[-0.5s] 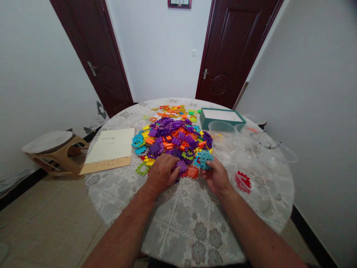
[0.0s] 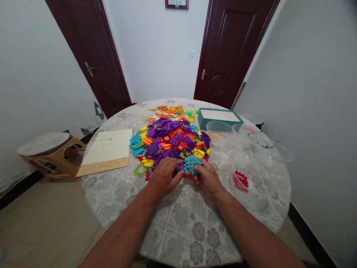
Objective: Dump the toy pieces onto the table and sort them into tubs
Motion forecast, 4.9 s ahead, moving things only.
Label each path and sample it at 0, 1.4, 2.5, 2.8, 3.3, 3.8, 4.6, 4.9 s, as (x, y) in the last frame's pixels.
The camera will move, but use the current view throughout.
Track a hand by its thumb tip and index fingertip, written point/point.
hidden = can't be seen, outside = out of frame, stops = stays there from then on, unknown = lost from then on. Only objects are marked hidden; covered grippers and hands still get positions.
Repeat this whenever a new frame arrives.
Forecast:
stack of light blue square pieces: (192, 165) (199, 161) (191, 165) (263, 148) (277, 144) (271, 160) stops
left hand: (183, 172)/(183, 163) (174, 159)/(172, 157) (181, 166)/(183, 157) (166, 158)/(167, 153) (167, 158)/(167, 155) (167, 159)/(168, 155) (165, 157)/(167, 157) (168, 160)/(171, 156)
right hand: (194, 166)/(194, 164) (199, 165)/(198, 163) (187, 171)/(188, 165) (251, 152)/(252, 143) (273, 148)/(275, 141) (270, 157)/(268, 153) (279, 158)/(275, 154) (234, 168)/(227, 162)

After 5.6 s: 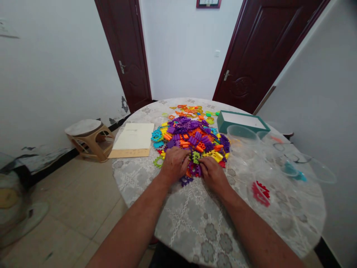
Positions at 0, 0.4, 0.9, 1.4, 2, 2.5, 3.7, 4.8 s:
green grid square piece: (196, 157) (195, 158) (199, 154) (204, 159) (195, 170) (202, 164) (202, 162) (202, 158)
green toothed square piece: (158, 162) (160, 160) hidden hidden (193, 171) (202, 165) (203, 164) (202, 160)
light blue square frame piece: hidden (184, 170) (184, 170) (184, 170) (184, 170) (184, 170) (182, 161) (193, 155)
left hand: (188, 158)/(191, 154) (162, 163)/(163, 155) (160, 168)/(159, 166) (157, 161)/(158, 160) (190, 168)/(192, 172) (172, 179)/(176, 169) (173, 153)/(172, 156) (190, 152)/(188, 155)
right hand: (202, 165)/(196, 161) (198, 165)/(196, 155) (204, 162)/(200, 158) (212, 160)/(208, 164) (198, 166)/(194, 167) (207, 164)/(207, 162) (207, 162)/(206, 161) (208, 159)/(209, 156)

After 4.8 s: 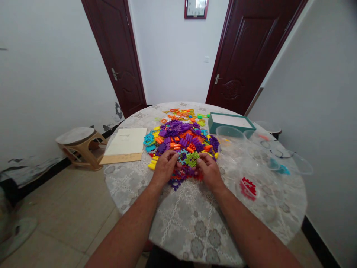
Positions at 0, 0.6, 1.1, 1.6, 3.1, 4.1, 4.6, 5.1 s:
green grid square piece: (192, 159) (207, 150) (260, 136) hidden (250, 147) stops
green toothed square piece: (191, 161) (207, 151) (259, 137) hidden hidden hidden hidden hidden
light blue square frame piece: (182, 156) (183, 158) (183, 158) (186, 159) (292, 158) hidden hidden hidden
left hand: (179, 154)/(178, 157) (178, 156)/(178, 154) (179, 157)/(179, 153) (181, 159)/(182, 154) (165, 152)/(166, 150) (182, 167)/(187, 160) (185, 168)/(188, 165) (185, 169)/(189, 167)
right hand: (197, 160)/(198, 157) (214, 154)/(211, 147) (266, 136)/(265, 134) (266, 134)/(262, 132) (299, 162)/(300, 163) (202, 167)/(199, 164) (198, 162)/(195, 160) (196, 165)/(193, 156)

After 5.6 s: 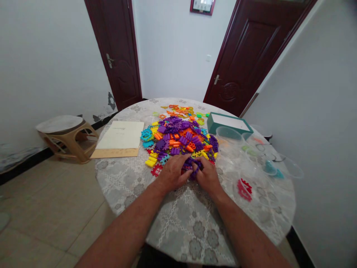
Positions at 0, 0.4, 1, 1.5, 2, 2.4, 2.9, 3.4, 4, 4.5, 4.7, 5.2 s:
stack of purple square pieces: (192, 165) (192, 164) (176, 151) (181, 158) (184, 160) (185, 162) (178, 156) (181, 157) (184, 160) (173, 150) (172, 150) (181, 157)
left hand: (190, 171)/(191, 156) (189, 170)/(193, 157) (177, 153)/(174, 145) (182, 157)/(181, 150) (188, 163)/(185, 153) (185, 159)/(186, 155) (176, 154)/(177, 148) (183, 162)/(180, 148) (184, 165)/(184, 152) (175, 155)/(169, 143) (175, 154)/(169, 143) (184, 162)/(181, 149)
right hand: (194, 165)/(193, 163) (191, 164)/(191, 161) (188, 178)/(185, 176) (200, 160)/(199, 160) (196, 163)/(193, 164) (195, 163)/(192, 171) (190, 177)/(188, 167) (203, 157)/(201, 166) (191, 168)/(187, 158) (190, 166)/(188, 156) (186, 168)/(187, 156) (199, 158)/(197, 159)

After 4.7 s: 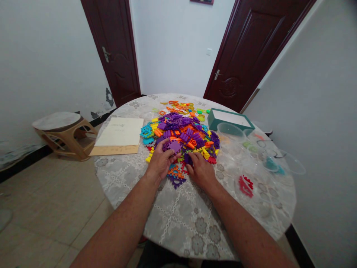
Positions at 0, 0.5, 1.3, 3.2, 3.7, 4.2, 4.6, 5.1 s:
stack of purple square pieces: (173, 147) (182, 153) (192, 156) (208, 157) (229, 112) hidden hidden hidden
purple triangle piece: (176, 182) (176, 182) (176, 182) (176, 182) (176, 182) (176, 182) (176, 182) (184, 177)
left hand: (176, 151)/(170, 139) (186, 159)/(182, 145) (188, 159)/(186, 147) (180, 149)/(184, 148) (182, 158)/(186, 156) (182, 156)/(185, 156) (174, 149)/(177, 148) (175, 150)/(178, 149)
right hand: (188, 165)/(188, 153) (201, 155)/(199, 156) (199, 157)/(200, 157) (207, 160)/(201, 148) (224, 113)/(228, 110) (218, 116)/(217, 113) (180, 187)/(177, 176) (186, 182)/(184, 176)

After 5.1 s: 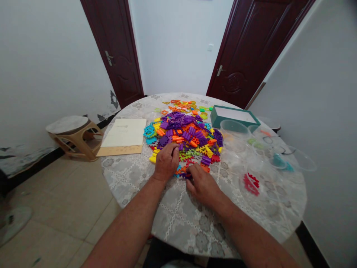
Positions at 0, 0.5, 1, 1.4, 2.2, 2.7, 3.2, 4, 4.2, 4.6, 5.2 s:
purple triangle piece: (187, 175) (207, 157) (208, 156) (194, 161) (181, 153) (182, 152) (194, 162) (263, 168) (272, 172) (272, 171) (250, 139)
small orange toothed piece: (182, 170) (185, 168) (188, 165) (183, 153) (178, 153) (180, 157) (190, 154) (187, 149) (188, 150) stops
left hand: (177, 149)/(180, 147) (188, 172)/(193, 163) (186, 169)/(191, 164) (186, 155)/(187, 149) (180, 151)/(181, 145) (182, 159)/(183, 144) (193, 163)/(191, 151) (190, 155)/(186, 150) (190, 157)/(186, 151) (190, 159)/(186, 151) (191, 157)/(188, 154)
right hand: (189, 180)/(187, 175) (203, 160)/(202, 153) (207, 153)/(205, 156) (197, 159)/(197, 166) (205, 169)/(204, 164) (202, 171)/(200, 168) (198, 161)/(197, 159) (277, 174)/(270, 171) (287, 180)/(280, 176) (290, 179)/(283, 175) (263, 140)/(257, 136)

